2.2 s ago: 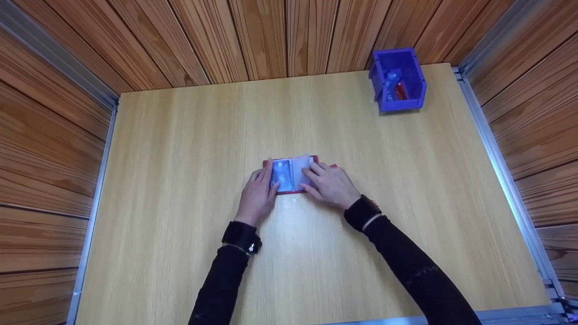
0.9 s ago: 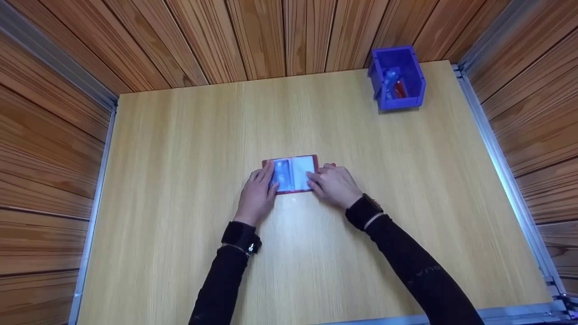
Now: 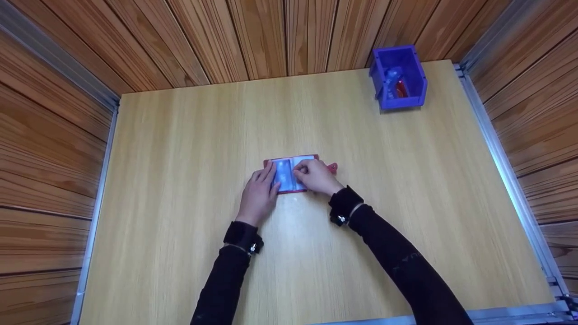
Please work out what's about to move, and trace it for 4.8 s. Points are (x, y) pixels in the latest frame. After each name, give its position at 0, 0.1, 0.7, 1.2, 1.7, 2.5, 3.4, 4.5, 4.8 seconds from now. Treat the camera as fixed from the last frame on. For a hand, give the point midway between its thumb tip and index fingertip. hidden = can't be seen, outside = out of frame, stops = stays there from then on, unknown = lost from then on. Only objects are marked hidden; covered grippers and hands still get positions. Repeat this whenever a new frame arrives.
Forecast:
shiny blue card: (283, 175) (283, 175) (283, 175) (283, 175) (283, 175) (291, 174) (301, 172) (327, 167) (341, 160)
right hand: (298, 174) (298, 174) (297, 177) (296, 176) (297, 175) (304, 174) (315, 173) (340, 168) (355, 162)

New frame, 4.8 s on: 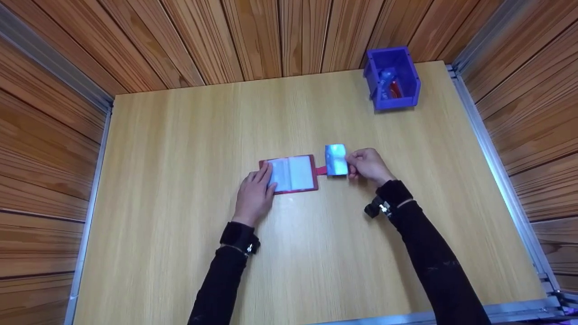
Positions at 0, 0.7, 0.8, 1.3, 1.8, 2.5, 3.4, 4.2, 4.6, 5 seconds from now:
shiny blue card: (336, 160) (355, 143) (362, 135) (391, 113) (402, 99) (398, 90) hidden hidden hidden hidden
right hand: (350, 162) (370, 145) (376, 138) (408, 117) (407, 106) (404, 101) (371, 104) (281, 179) (285, 181) (289, 177)

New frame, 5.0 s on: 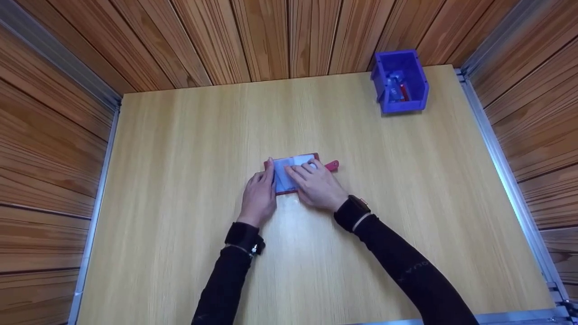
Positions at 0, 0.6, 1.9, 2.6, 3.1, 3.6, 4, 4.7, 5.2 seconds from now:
right hand: (295, 179) (298, 177) (317, 176) (311, 176) (297, 177) stops

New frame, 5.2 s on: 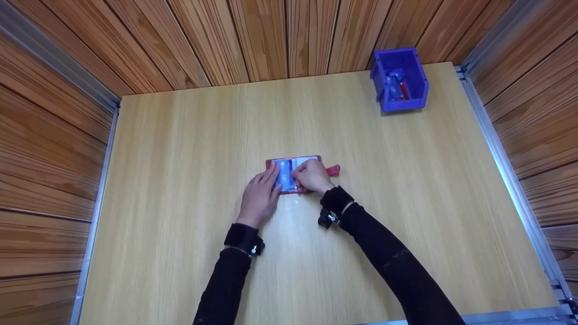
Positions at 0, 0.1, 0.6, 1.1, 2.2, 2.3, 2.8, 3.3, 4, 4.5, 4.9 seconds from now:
shiny blue card: (284, 175) (285, 175) (287, 175) (291, 175) (292, 175) (293, 175) (299, 173) (299, 173) (317, 149) (338, 129) (372, 106)
right hand: (297, 177) (298, 178) (300, 177) (303, 177) (305, 176) (306, 176) (313, 175) (312, 175) (331, 151) (352, 130) (385, 111)

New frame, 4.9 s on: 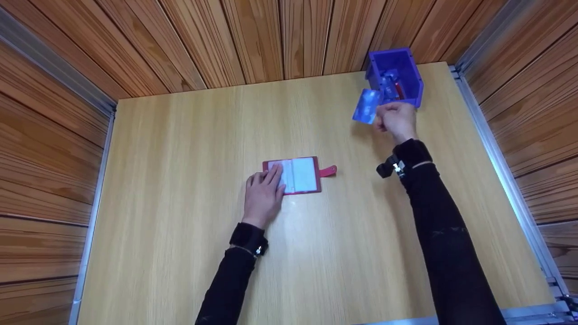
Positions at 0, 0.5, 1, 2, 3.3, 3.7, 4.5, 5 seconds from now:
shiny blue card: (367, 107) (411, 97) (408, 95) (397, 100) (390, 88) hidden hidden hidden
left hand: (287, 176) (287, 176) (287, 177) (287, 176) (287, 176) (284, 174) (271, 173) (272, 174)
right hand: (380, 111) (422, 102) (419, 101) (409, 102) (407, 104) (378, 107) (292, 167) (280, 180)

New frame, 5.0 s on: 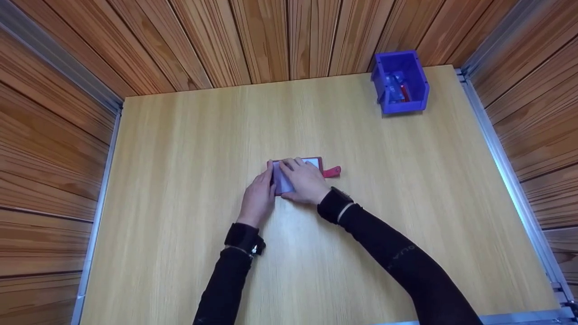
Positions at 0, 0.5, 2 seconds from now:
right hand: (284, 179) (286, 176) (314, 178)

